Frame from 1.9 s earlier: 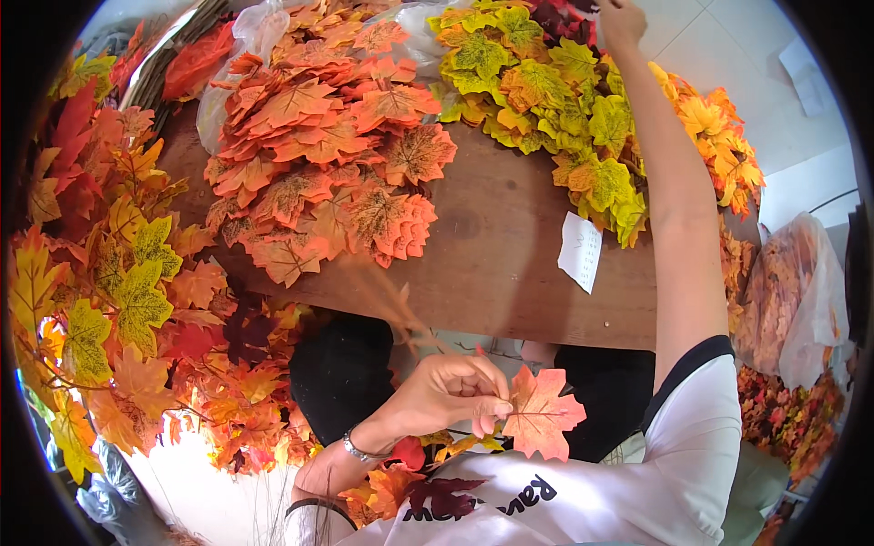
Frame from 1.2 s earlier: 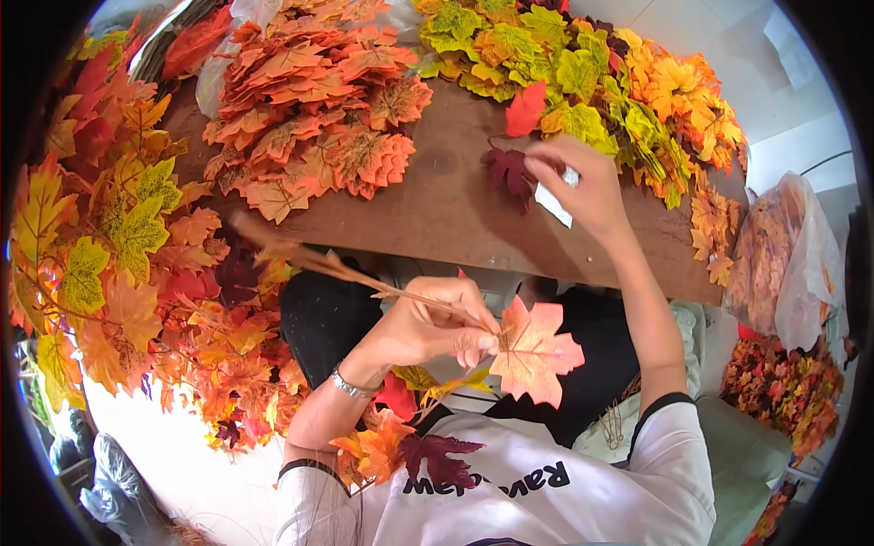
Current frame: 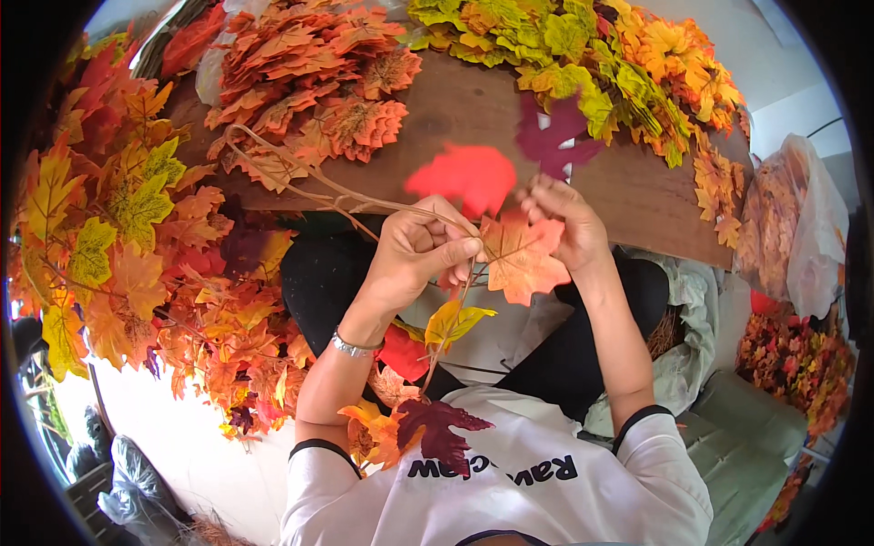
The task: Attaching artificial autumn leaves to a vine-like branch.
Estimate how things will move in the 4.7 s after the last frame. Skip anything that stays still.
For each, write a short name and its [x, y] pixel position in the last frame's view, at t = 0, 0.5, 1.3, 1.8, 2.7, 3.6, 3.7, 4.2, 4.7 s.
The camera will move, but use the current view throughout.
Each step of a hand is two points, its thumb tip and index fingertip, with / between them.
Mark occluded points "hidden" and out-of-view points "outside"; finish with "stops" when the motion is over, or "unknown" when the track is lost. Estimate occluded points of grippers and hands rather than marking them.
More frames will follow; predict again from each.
brown vine branch with autumn leaves: [474, 253] [485, 253] [483, 261] [483, 260] [466, 252] [435, 249] [439, 252] [427, 244] [444, 231]
red and maroon leaf sprig: [508, 157] [614, 146] [502, 172] [504, 174] [439, 266] [400, 313] [401, 308] [373, 293] [398, 286]
left hand: [476, 243]/[467, 238] [492, 246]/[482, 243] [488, 242]/[480, 238] [488, 242]/[480, 238] [465, 235]/[460, 210] [432, 260]/[426, 242] [437, 255]/[435, 233] [419, 261]/[425, 234] [434, 243]/[448, 222]
right hand: [538, 191]/[528, 189] [596, 198]/[579, 192] [514, 214]/[485, 221] [511, 224]/[486, 230] [475, 281]/[471, 267] [391, 9]/[387, 10] outside outside outside

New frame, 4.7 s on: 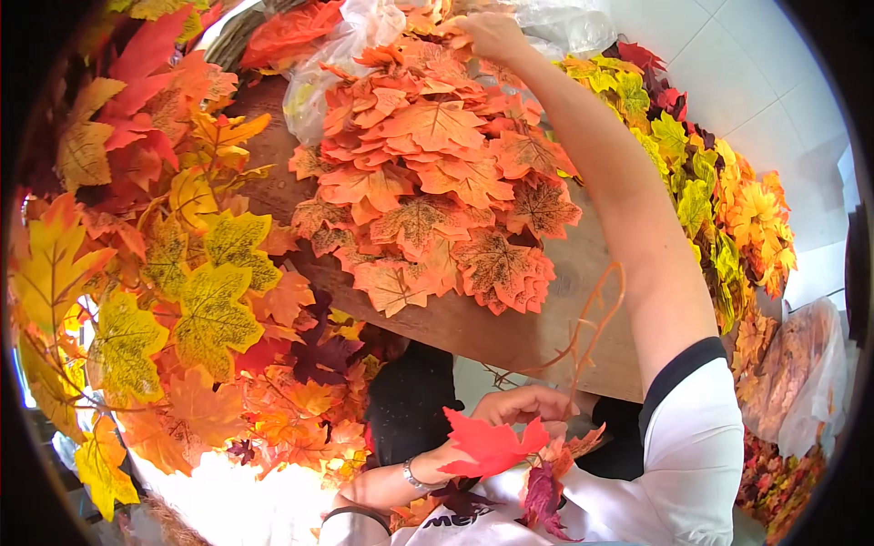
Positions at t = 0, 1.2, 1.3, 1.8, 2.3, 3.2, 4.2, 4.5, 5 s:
brown vine branch with autumn leaves: [563, 420] [560, 421] [560, 422] [549, 420] [535, 416] [540, 431] [552, 425] stops
red and maroon leaf sprig: [516, 467] [520, 466] [519, 467] [515, 459] [500, 447] [508, 464] [520, 450] stops
stack of peach-orange leaf sprigs: [437, 22] [454, 23] outside [625, 123] [584, 245] [609, 259] stops
peach and yellow leaf sprig: hidden hidden hidden hidden [554, 265] [568, 284] [649, 231] [584, 214] [581, 220]
left hand: [553, 432]/[565, 410] [548, 435]/[565, 407] [553, 435]/[566, 403] [552, 422]/[555, 403] [538, 408]/[538, 390] [545, 423]/[545, 404] [560, 415]/[561, 391] [561, 418]/[561, 396] [559, 420]/[561, 400]
right hand: [459, 37]/[452, 24] outside outside [652, 167]/[655, 146] [608, 287]/[626, 239] [584, 315]/[594, 294] [687, 249]/[681, 243] [662, 223]/[656, 214] [612, 218]/[611, 210]

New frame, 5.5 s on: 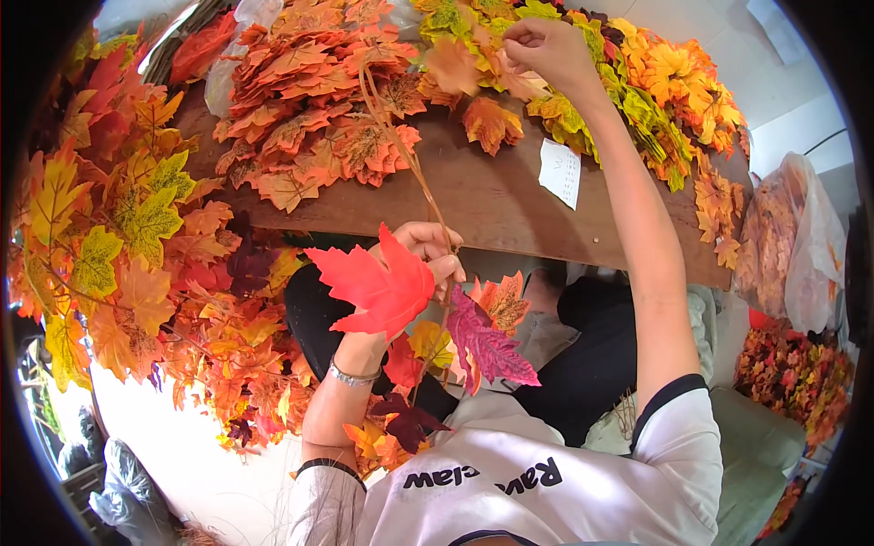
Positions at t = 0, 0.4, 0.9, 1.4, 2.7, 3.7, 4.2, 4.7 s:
brown vine branch with autumn leaves: [452, 268] [456, 268] [461, 265] [460, 264] [481, 229] [512, 249] [508, 250] [494, 244]
red and maroon leaf sprig: [426, 307] [431, 305] [437, 303] [435, 303] [472, 236] [492, 273] [491, 270] [482, 261]
peach and yellow leaf sprig: [481, 68] [474, 63] [477, 48] [470, 47] [485, 91] [536, 152] [535, 160] [533, 165]
left hand: [455, 257]/[451, 234] [458, 254]/[455, 236] [464, 258]/[460, 237] [462, 253]/[459, 235] [486, 205]/[480, 187] [507, 238]/[488, 209] [499, 246]/[486, 222] [472, 229]/[470, 215]
right hand: [499, 55]/[501, 53] [513, 56]/[509, 60] [515, 44]/[502, 44] [497, 56]/[490, 61] [516, 117]/[501, 117] [544, 198]/[512, 199] [536, 209]/[516, 203] [534, 215]/[509, 182]

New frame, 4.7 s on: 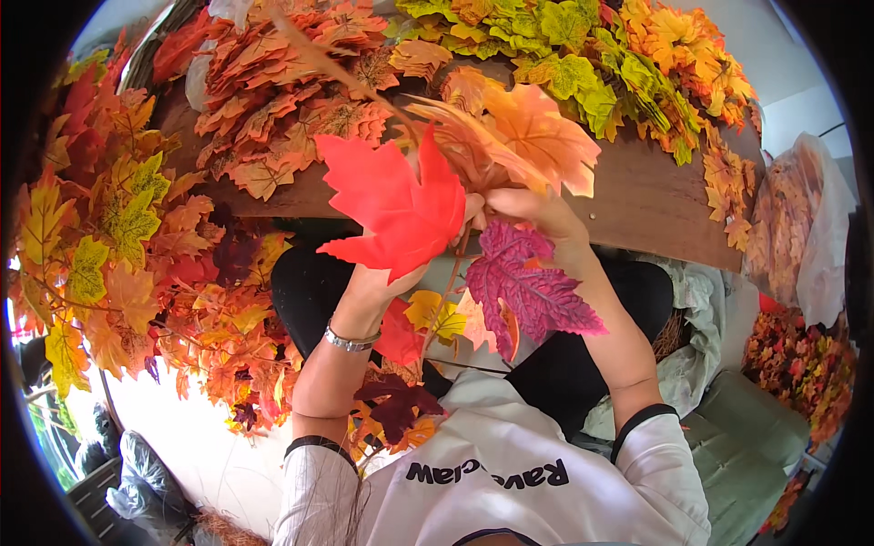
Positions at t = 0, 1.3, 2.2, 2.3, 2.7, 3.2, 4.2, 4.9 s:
brown vine branch with autumn leaves: [467, 225] [475, 261] [449, 252] [446, 248] [476, 248] [512, 255] [490, 252] [499, 252]
red and maroon leaf sprig: [457, 243] [455, 291] [419, 282] [416, 278] [451, 286] [475, 293] [466, 303] [448, 316]
peach and yellow leaf sprig: [512, 136] [507, 201] [513, 222] [508, 216] [531, 247] [544, 268] [526, 329] [516, 299]
left hand: [444, 209]/[444, 194] [439, 239]/[467, 214] [454, 246]/[430, 237] [452, 241]/[429, 237] [464, 265]/[481, 234] [488, 262]/[486, 220] [482, 241]/[476, 217] [491, 268]/[495, 240]
right hand: [507, 193]/[482, 156] [525, 155]/[518, 155] [468, 30]/[476, 24] [482, 32]/[487, 25] [495, 231]/[492, 218] [520, 235]/[520, 231] [512, 225]/[510, 226] [524, 235]/[530, 242]

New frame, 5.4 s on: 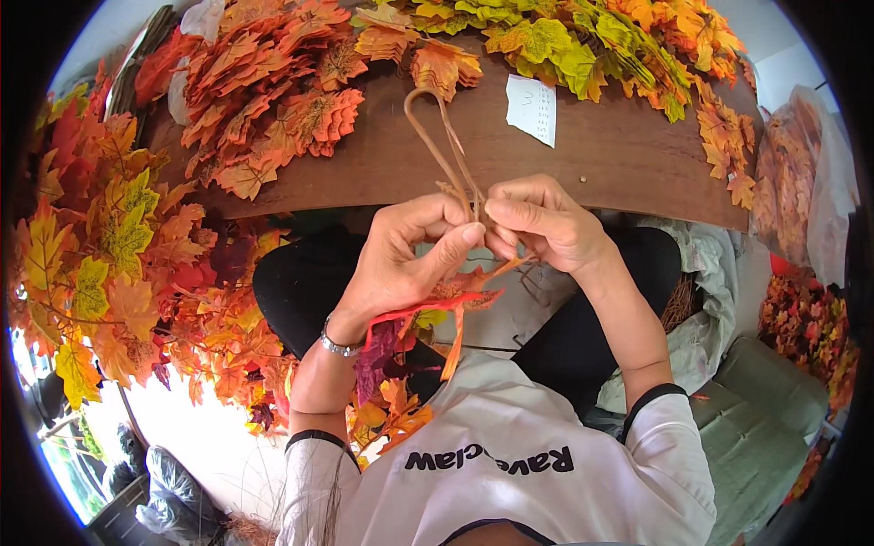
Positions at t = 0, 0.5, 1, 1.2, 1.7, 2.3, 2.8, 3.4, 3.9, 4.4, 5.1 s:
brown vine branch with autumn leaves: [475, 239] [453, 283] [412, 243] [409, 242] [435, 277] [341, 397] [342, 421] [478, 354] [469, 353] [449, 354] [463, 359]
red and maroon leaf sprig: [407, 317] [309, 332] [303, 324] [333, 335] [311, 339] [301, 442] [301, 496] [479, 399] [466, 397] [443, 404] [462, 406]
peach and yellow leaf sprig: [467, 303] [398, 328] [386, 297] [408, 272] [407, 330] [295, 482] [343, 474] [481, 349] [464, 349] stops
coral speckled leaf sprig: [330, 93] [330, 93] [330, 93] [330, 93] [330, 93] [330, 93] [330, 93] [330, 93] [330, 93] [317, 105] [318, 105]
left hand: [475, 233]/[470, 244] [474, 270]/[455, 295] [409, 216]/[423, 224] [421, 218]/[432, 217] [448, 262]/[471, 295] [317, 449]/[338, 427] [356, 442]/[359, 435] [519, 328]/[518, 312] [501, 333]/[510, 324] [490, 322]/[499, 313] [499, 326]/[506, 314]
right hand: [501, 206]/[520, 241] [515, 258]/[528, 296] [561, 236]/[573, 266] [518, 267]/[531, 276] [479, 245]/[473, 239] [378, 339]/[373, 331] [377, 342]/[380, 331] [489, 261]/[472, 246] [387, 76]/[378, 74] [353, 67]/[340, 66] [331, 123]/[324, 108]

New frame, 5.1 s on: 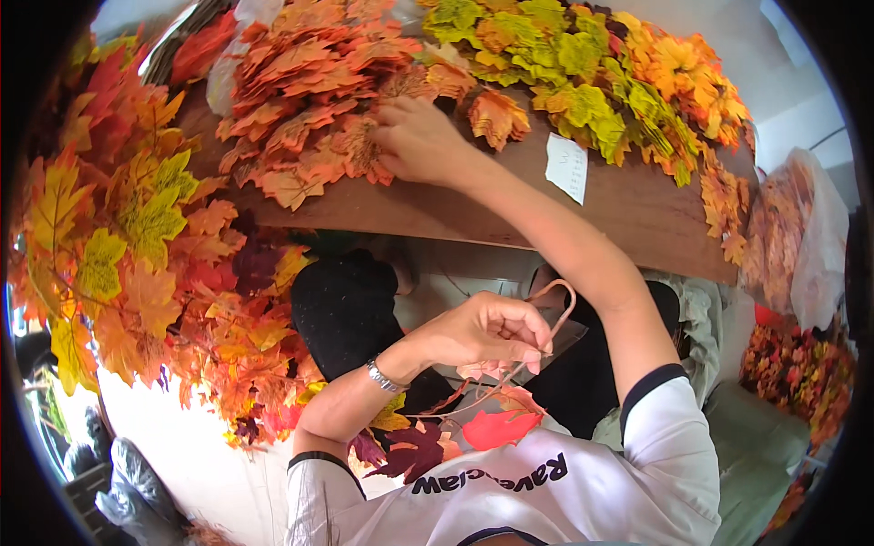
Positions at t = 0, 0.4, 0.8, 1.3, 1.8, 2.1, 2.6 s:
coral speckled leaf sprig: [380, 130] [373, 134] [375, 136] [368, 117] [369, 101] [378, 92] [410, 46]
right hand: [386, 150]/[381, 134] [391, 153]/[384, 136] [396, 125]/[389, 115] [404, 107]/[388, 105] [405, 95]/[393, 89] [401, 83]/[401, 79] [433, 39]/[413, 37]

